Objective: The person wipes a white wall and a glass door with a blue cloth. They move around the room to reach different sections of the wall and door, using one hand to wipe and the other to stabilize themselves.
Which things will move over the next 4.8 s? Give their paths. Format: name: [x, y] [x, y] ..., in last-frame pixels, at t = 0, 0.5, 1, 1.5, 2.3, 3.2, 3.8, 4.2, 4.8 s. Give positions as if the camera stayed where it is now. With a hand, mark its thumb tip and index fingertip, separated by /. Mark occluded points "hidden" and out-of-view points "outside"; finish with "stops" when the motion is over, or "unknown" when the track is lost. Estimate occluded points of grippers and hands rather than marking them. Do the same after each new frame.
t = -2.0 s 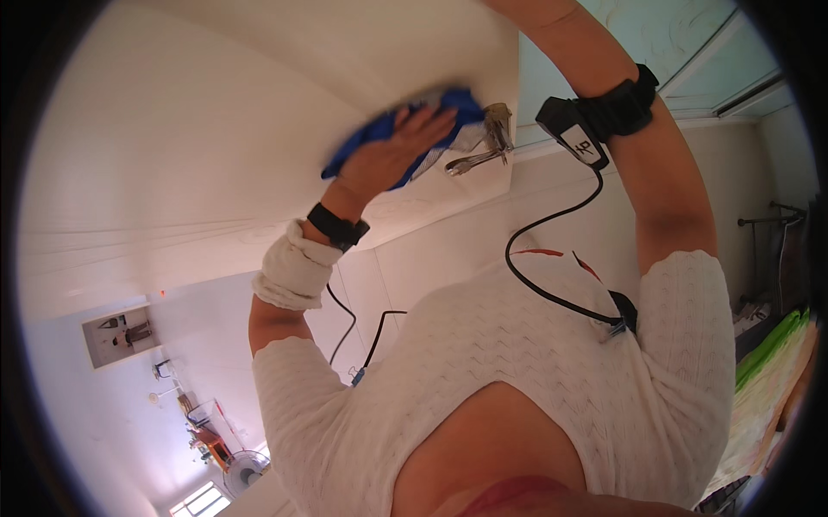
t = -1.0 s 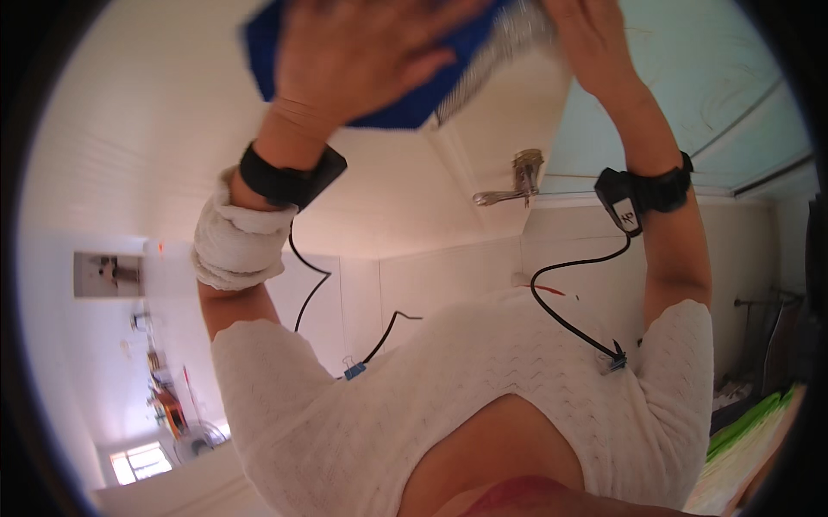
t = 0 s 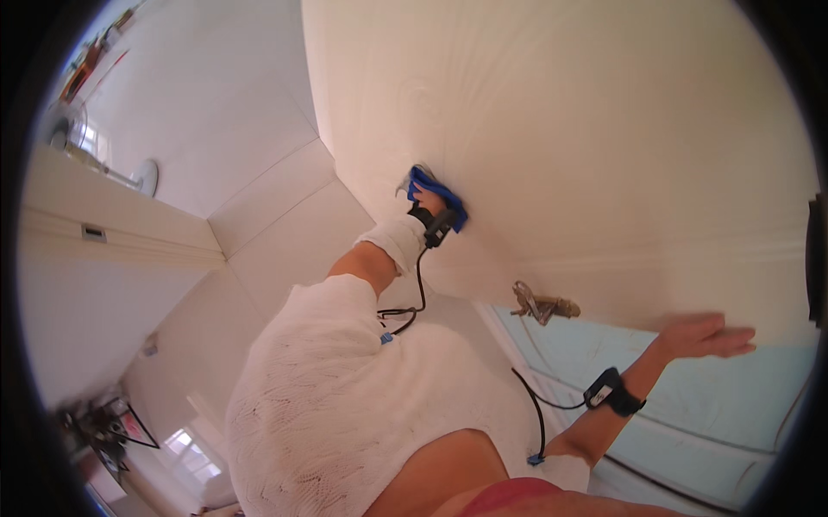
blue and grey cleaning cloth: [435, 195] [370, 24] [368, 18] [403, 154] [474, 129] [440, 140] [397, 30] [372, 44] hidden
left hand: [418, 175]/[407, 170] [374, 5]/outside outside [406, 151]/[394, 141] [473, 103]/[443, 62] [441, 114]/[421, 114] [413, 29]/[378, 4] [383, 38]/[353, 22] unknown
right hand: [722, 316]/[751, 328] [728, 320]/[755, 334] [730, 324]/[757, 338] [729, 316]/[753, 332] [725, 295]/[761, 315] [712, 295]/[747, 311] [717, 316]/[744, 324] [717, 326]/[742, 336] [704, 337]/[728, 345]

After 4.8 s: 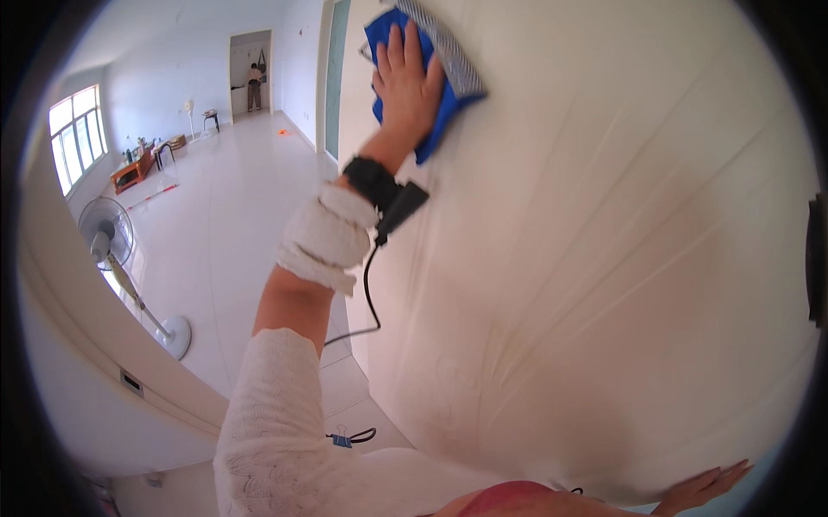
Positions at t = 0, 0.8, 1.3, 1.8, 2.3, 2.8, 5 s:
blue and grey cleaning cloth: [424, 78] [425, 219] [425, 259] outside [445, 42] [389, 206] hidden
left hand: [439, 58]/[408, 23] [433, 221]/[416, 181] [436, 269]/[419, 221] outside [460, 14]/outside [405, 220]/[414, 194] unknown
right hand: [721, 469]/[746, 457] [681, 349]/[709, 318] [665, 321]/[699, 291] [649, 299]/[679, 263] [661, 299]/[695, 263] [665, 292]/[703, 261] [670, 285]/[698, 249]

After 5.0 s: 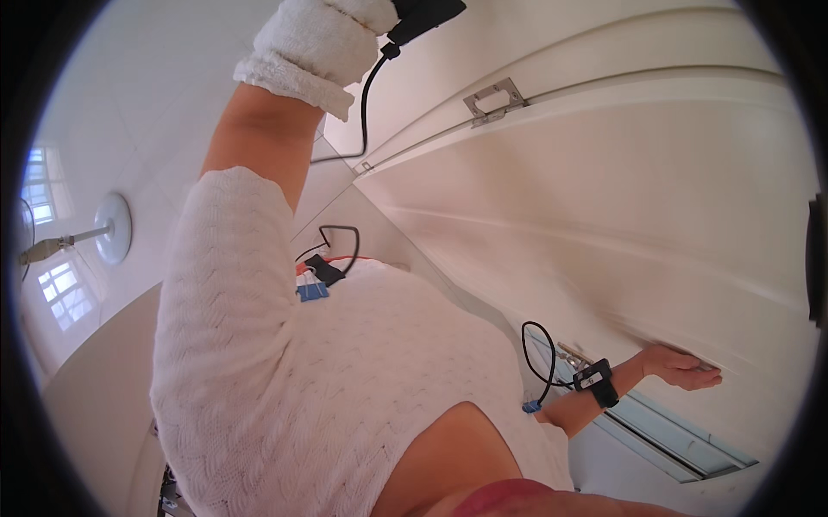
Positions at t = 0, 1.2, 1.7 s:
right hand: [700, 359]/[721, 363] [692, 343]/[712, 347] [687, 328]/[709, 332]

